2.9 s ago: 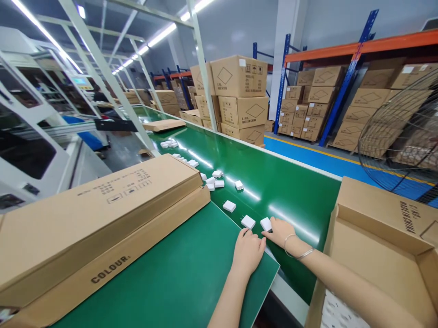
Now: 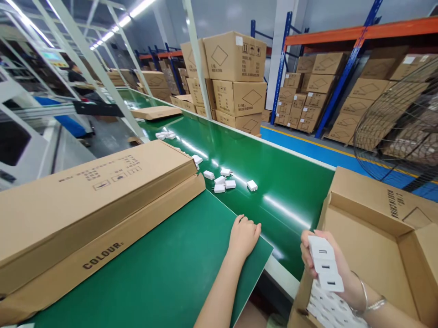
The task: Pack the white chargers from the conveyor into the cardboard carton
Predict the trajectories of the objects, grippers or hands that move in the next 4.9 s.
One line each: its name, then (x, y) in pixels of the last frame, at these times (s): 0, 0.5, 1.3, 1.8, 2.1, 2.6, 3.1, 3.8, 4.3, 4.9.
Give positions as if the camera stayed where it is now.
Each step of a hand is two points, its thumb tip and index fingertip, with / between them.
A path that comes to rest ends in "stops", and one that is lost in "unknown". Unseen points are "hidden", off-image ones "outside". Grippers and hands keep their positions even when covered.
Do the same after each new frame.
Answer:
white USB charger: (326, 265) (333, 270) hidden hidden hidden hidden hidden hidden hidden hidden
white USB charger: (321, 249) (330, 252) hidden hidden hidden hidden hidden hidden hidden hidden
white USB charger: (252, 186) (252, 186) (252, 186) (252, 186) (259, 186) hidden hidden (239, 204) (259, 219) hidden
white USB charger: (230, 184) (230, 184) (230, 184) (230, 184) (230, 184) (229, 191) (232, 195) (238, 203) (268, 224) (355, 282)
white USB charger: (220, 189) (220, 189) (220, 189) (220, 189) (220, 189) (220, 189) (240, 203) (256, 204) (279, 219) (341, 260)
right hand: (311, 230)/(308, 247) (311, 235)/(308, 252) (323, 248)/(325, 262) (274, 201)/(280, 199) (264, 193)/(270, 190) (248, 192)/(243, 189) (242, 199)/(239, 197) (254, 210)/(256, 199) (251, 206)/(254, 203) (324, 240)/(323, 257)

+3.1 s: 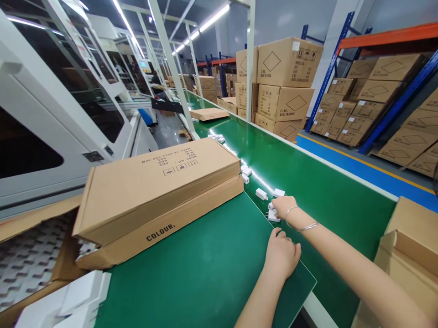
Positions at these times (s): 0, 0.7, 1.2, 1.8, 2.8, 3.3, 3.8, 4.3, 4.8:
white USB charger: hidden (302, 230) (361, 276) hidden hidden hidden hidden hidden hidden
white USB charger: (290, 216) (297, 226) (352, 274) outside outside hidden hidden hidden hidden
white USB charger: (274, 215) (292, 223) (339, 259) outside outside hidden hidden hidden hidden
white USB charger: (279, 201) (279, 201) (279, 201) (279, 201) (279, 201) (279, 201) (317, 247) (327, 232) outside
white USB charger: (279, 192) (279, 192) (279, 192) (279, 192) (279, 192) (279, 192) (279, 192) (326, 227) outside
left hand: (301, 245)/(294, 252) (300, 245)/(295, 250) (300, 246)/(293, 253) (301, 249)/(294, 260) (302, 253)/(292, 263) (301, 252)/(293, 263) (301, 249)/(295, 261) stops
right hand: (280, 213)/(276, 210) (292, 230)/(294, 216) (289, 223)/(291, 221) (413, 313)/outside outside outside (311, 243)/(303, 237) (316, 233)/(319, 227) (376, 316)/(357, 283)

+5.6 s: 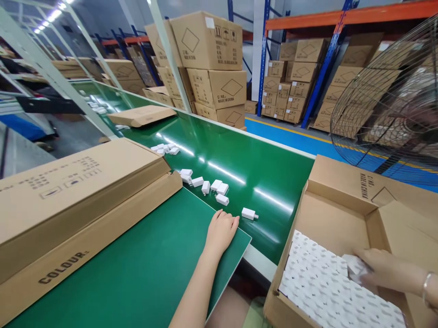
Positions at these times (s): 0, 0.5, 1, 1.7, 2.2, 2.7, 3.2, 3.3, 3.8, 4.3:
white USB charger: (248, 213) (248, 213) (240, 211) (229, 209) (234, 213) (295, 221) (331, 277) (335, 277) (390, 272) hidden
white USB charger: (222, 200) (222, 200) (222, 200) (221, 208) (230, 213) (294, 209) (321, 255) (324, 255) (378, 266) hidden
white USB charger: (206, 187) (206, 187) (206, 187) (206, 187) (206, 187) (206, 187) (206, 187) (206, 187) (206, 187) (238, 207)
white USB charger: (197, 181) (197, 181) (197, 181) (197, 181) (197, 181) (197, 181) (197, 181) (197, 181) (225, 199) (230, 200)
left hand: (238, 216)/(236, 229) (238, 215)/(237, 226) (237, 212)/(237, 222) (228, 211)/(229, 209) (230, 212)/(235, 216) (231, 213)/(237, 217) (232, 216)/(238, 221) (232, 217)/(238, 221) (226, 209)/(224, 200) (240, 212)/(226, 194)
right hand: (366, 275)/(358, 266) (320, 228)/(315, 226) unknown

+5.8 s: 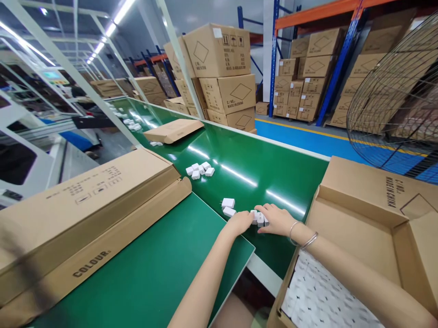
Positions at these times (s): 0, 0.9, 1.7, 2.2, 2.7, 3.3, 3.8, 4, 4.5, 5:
white USB charger: (265, 220) (321, 297) outside outside (329, 317) hidden hidden hidden hidden hidden
white USB charger: (260, 219) (319, 277) (333, 306) (331, 306) (325, 294) hidden hidden hidden hidden hidden
white USB charger: (256, 217) (319, 257) (335, 285) (334, 287) (328, 276) hidden hidden hidden hidden hidden
white USB charger: (253, 216) (316, 238) (329, 260) (328, 261) (323, 254) (319, 239) hidden hidden hidden hidden
white USB charger: (228, 202) (236, 207) (242, 211) (246, 215) (250, 213) (249, 212) (254, 216) (260, 216) (273, 233) (314, 290)
white USB charger: (229, 211) (241, 218) hidden hidden hidden hidden (250, 217) (254, 215) (269, 223) (309, 266)
right hand: (260, 232)/(257, 210) (316, 232)/(294, 250) (330, 248)/(306, 267) (329, 248)/(302, 267) (322, 243)/(299, 264) (310, 241)/(310, 236) (278, 220)/(277, 205) (262, 226)/(255, 205) (274, 219)/(269, 224) (317, 252)/(292, 263)

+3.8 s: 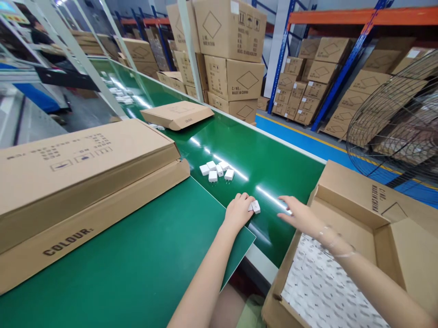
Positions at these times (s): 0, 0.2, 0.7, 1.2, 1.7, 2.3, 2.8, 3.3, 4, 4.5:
white USB charger: (256, 207) (261, 207) (283, 224) (324, 277) (339, 233) hidden hidden hidden hidden hidden
white USB charger: (251, 208) (256, 206) (279, 214) (318, 256) (332, 225) hidden hidden hidden hidden hidden
white USB charger: (229, 174) (229, 174) (229, 174) (229, 174) (229, 174) (229, 174) (242, 181) (243, 189) (257, 205) (343, 243)
white USB charger: (213, 176) (213, 176) (213, 176) (213, 176) (213, 176) (213, 176) (213, 176) (229, 186) (250, 203) (329, 226)
white USB charger: (211, 166) (211, 166) (211, 166) (211, 166) (211, 166) (211, 166) (211, 166) (211, 166) (211, 166) (243, 186)
white USB charger: (205, 169) (205, 169) (205, 169) (205, 169) (205, 169) (205, 169) (205, 169) (205, 169) (205, 169) (235, 191)
left hand: (251, 209)/(255, 202) (250, 211)/(254, 195) (246, 202)/(250, 199) (247, 206)/(250, 208) (247, 206)/(250, 209) (246, 204)/(248, 207) (231, 193)/(232, 194) (238, 197)/(230, 195) (247, 202)/(248, 202) (243, 198)/(247, 186)
right hand: (281, 213)/(280, 199) (262, 217)/(256, 197) (283, 211)/(275, 215) (324, 244)/(297, 253) (341, 233)/(331, 227) (334, 228)/(329, 223) (251, 191)/(247, 192) (252, 200)/(251, 194) (254, 215)/(248, 200) (320, 224)/(306, 227)

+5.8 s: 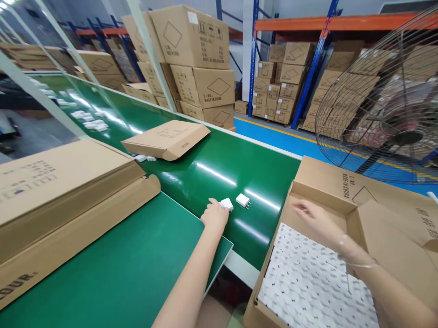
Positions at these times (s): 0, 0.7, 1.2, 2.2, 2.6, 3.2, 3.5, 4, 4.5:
white USB charger: (242, 200) (231, 205) (284, 233) (351, 244) hidden hidden hidden hidden hidden
white USB charger: (227, 204) (216, 203) (251, 239) (340, 242) hidden hidden hidden hidden hidden
white USB charger: (223, 205) (222, 205) (222, 206) (234, 204) (233, 206) (237, 200) (231, 210) (229, 216) (222, 285)
white USB charger: hidden hidden hidden (226, 212) (225, 212) (222, 210) (226, 212) (224, 211) (230, 266)
left hand: (222, 206)/(210, 199) (216, 206)/(215, 205) (220, 212)/(221, 203) (231, 213)/(227, 208) (231, 214)/(228, 210) (230, 213)/(232, 201) (225, 215)/(229, 199) (223, 206)/(228, 202) (223, 206)/(229, 203)
right hand: (295, 208)/(292, 207) (230, 213)/(234, 206) (274, 240)/(266, 222) (354, 247)/(341, 238) (363, 255)/(340, 242) (247, 204)/(242, 198) (243, 221)/(234, 201) (240, 205)/(239, 206) (254, 236)/(253, 252)

